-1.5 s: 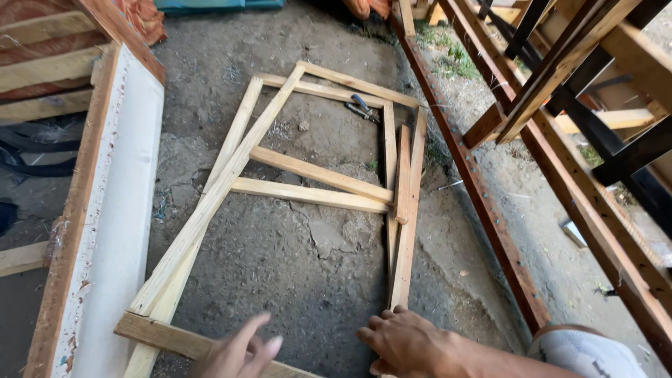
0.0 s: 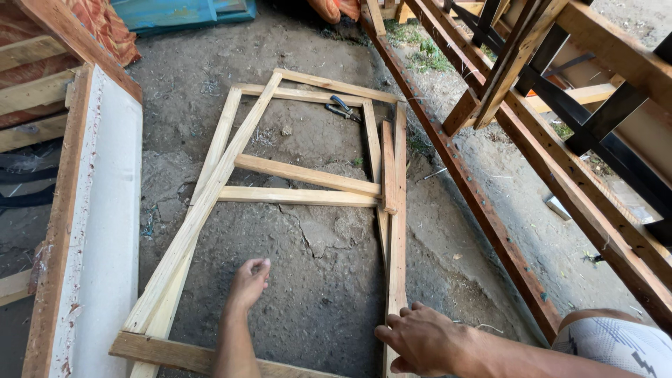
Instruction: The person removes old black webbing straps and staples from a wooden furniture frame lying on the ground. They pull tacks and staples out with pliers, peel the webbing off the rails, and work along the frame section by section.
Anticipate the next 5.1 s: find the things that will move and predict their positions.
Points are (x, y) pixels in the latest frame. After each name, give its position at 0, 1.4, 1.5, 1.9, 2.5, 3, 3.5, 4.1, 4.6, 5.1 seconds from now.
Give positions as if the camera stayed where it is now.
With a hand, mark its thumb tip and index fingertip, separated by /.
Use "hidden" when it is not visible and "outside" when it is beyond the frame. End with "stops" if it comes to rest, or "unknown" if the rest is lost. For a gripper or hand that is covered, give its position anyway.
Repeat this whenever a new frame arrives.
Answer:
blue-handled long-nose pliers: (342, 108) (342, 108) (342, 108) (342, 108) (342, 108) (342, 108) (342, 108) (336, 118) (337, 118) (355, 152)
left hand: (270, 261)/(266, 263) (270, 265)/(267, 268) (270, 267)/(267, 270) (305, 248)/(301, 248) (375, 204)/(369, 198) (375, 191)/(364, 177) (343, 211)/(332, 193) (344, 220)/(332, 201) (343, 215)/(332, 194) (343, 202)/(319, 180)
right hand: (392, 372)/(389, 340) (384, 364)/(384, 333) (385, 365)/(383, 334) (381, 336)/(384, 311) (388, 261)/(391, 238) (434, 165)/(436, 155) (356, 139)/(362, 123) (343, 131)/(350, 122) (340, 136)/(353, 128) (365, 176)/(372, 184)

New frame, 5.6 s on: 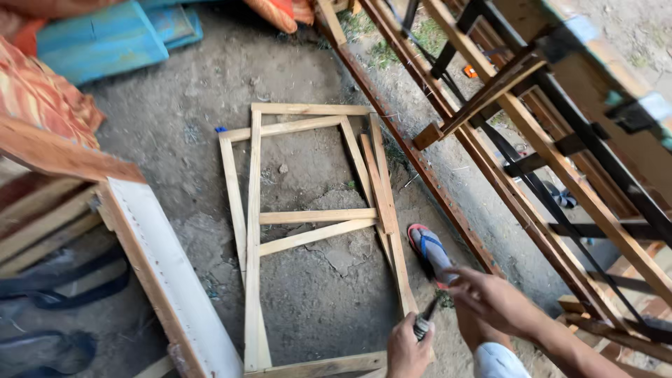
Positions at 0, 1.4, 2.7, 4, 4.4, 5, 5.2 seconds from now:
blue-handled long-nose pliers: (425, 318) (594, 129) (612, 86) (616, 79) (611, 73) (623, 73) (623, 69)
long black webbing strap: (500, 83) (500, 83) (545, 91) (525, 78) (524, 73) (529, 72) (532, 70)
left hand: (429, 327)/(420, 324) (504, 83)/(504, 106) (529, 77)/(536, 99) (548, 68)/(535, 102) (562, 58)/(549, 85) (543, 66)/(536, 100) (554, 64)/(541, 98)
right hand: (451, 307)/(439, 284) (573, 172)/(569, 164) (616, 130)/(641, 141) (600, 124)/(609, 129) (595, 111)/(593, 101) (600, 108)/(581, 128) (591, 104)/(576, 124)

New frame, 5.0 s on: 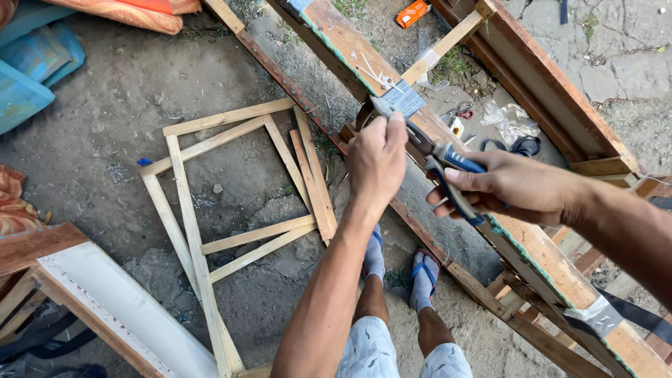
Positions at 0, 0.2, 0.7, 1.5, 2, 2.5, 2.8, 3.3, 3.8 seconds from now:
blue-handled long-nose pliers: (441, 163) (439, 160) (453, 102) (419, 173) (419, 161) (433, 156) (470, 139) (459, 154) (458, 160)
long black webbing strap: (399, 102) (398, 102) (397, 95) (401, 106) (412, 101) stops
small black webbing scrap: hidden hidden hidden hidden (397, 105) (401, 107) (414, 112) (419, 104) (415, 113)
left hand: (395, 116)/(399, 148) (404, 115)/(402, 148) (415, 105)/(418, 136) (403, 130)/(397, 158) (404, 152)/(424, 173) (427, 146)/(449, 172) (432, 157)/(424, 168) (368, 112)/(384, 79) (423, 172)/(437, 171)
right hand: (449, 169)/(440, 183) (440, 165)/(435, 178) (461, 121)/(473, 92) (421, 188)/(409, 193) (426, 166)/(411, 178) (444, 166)/(437, 187) (479, 139)/(478, 155) (462, 186)/(477, 135) (475, 151)/(461, 182)

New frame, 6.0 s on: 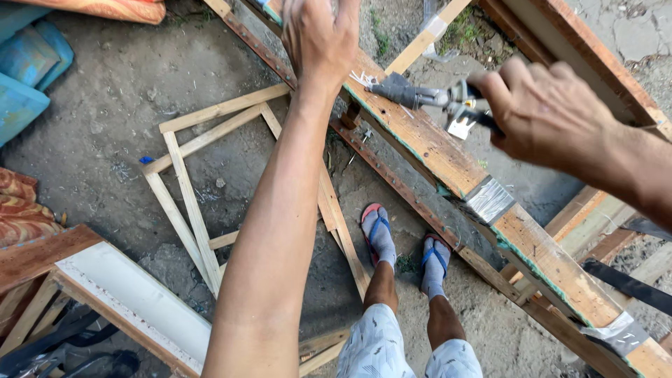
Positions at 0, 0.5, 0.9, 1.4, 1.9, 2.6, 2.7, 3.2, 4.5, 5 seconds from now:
blue-handled long-nose pliers: (454, 101) (447, 111) (448, 133) (450, 131) (555, 165) outside outside (483, 146) (509, 105) (473, 125)
large wooden furniture frame with webbing: (441, 155) (434, 160) (427, 163) (425, 163) (418, 159) (420, 155) (425, 154) (434, 154) (443, 152) (442, 152)
small black webbing scrap: (404, 94) (400, 108) (412, 115) (418, 116) (504, 145) hidden hidden hidden hidden hidden
left hand: outside outside outside/(336, 5) outside/(339, 7) outside/(337, 8) outside outside outside outside unknown
right hand: (495, 120)/(487, 81) (483, 138)/(467, 111) (472, 164)/(446, 164) (459, 151)/(469, 167) (587, 185)/(600, 191) outside outside (492, 180)/(485, 138) (529, 147)/(507, 93) (512, 160)/(481, 119)

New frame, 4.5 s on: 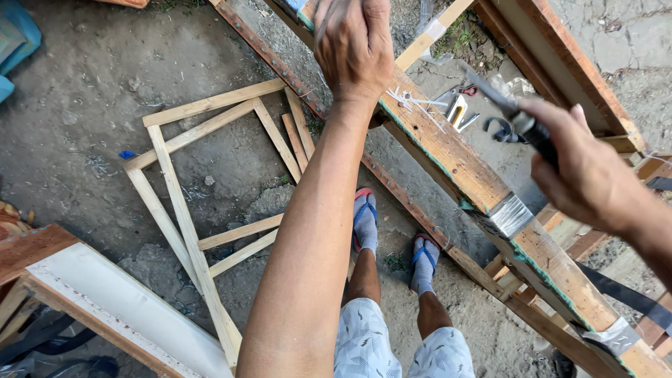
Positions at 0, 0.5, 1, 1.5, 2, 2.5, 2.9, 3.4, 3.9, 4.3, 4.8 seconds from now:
blue-handled long-nose pliers: (520, 120) (487, 139) (505, 139) (497, 161) (492, 148) (485, 140) (500, 140) (497, 134) (490, 162) (485, 142) (474, 139)
right hand: (536, 161)/(519, 108) (523, 173)/(497, 134) (503, 161)/(521, 185) (520, 185)/(516, 144) (527, 165)/(521, 138) (497, 163)/(477, 181) (514, 171)/(529, 166) (514, 157)/(516, 129) (492, 169)/(487, 195) (520, 158)/(509, 130) (510, 153)/(502, 123)

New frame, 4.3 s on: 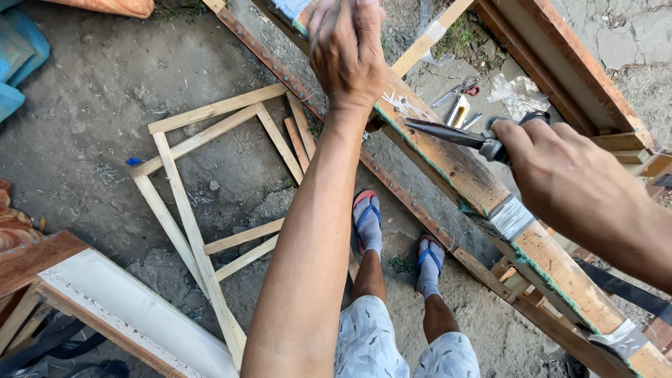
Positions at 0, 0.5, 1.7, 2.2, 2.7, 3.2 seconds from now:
blue-handled long-nose pliers: (486, 144) (474, 141) (498, 153) (489, 154) (483, 233) (536, 332)
large wooden furniture frame with webbing: (454, 168) (456, 166) (458, 167) (448, 166) (430, 160) (432, 143)
left hand: (364, 2)/(377, 12) (373, 0)/(381, 11) (370, 8)/(383, 16) (358, 4)/(369, 19) outside/(353, 19) (373, 165)/(378, 171)
right hand: (521, 160)/(510, 132) (511, 156)/(502, 125) (533, 163)/(517, 132) (497, 174)/(504, 149) (496, 252)/(485, 283) (534, 358)/(532, 332)

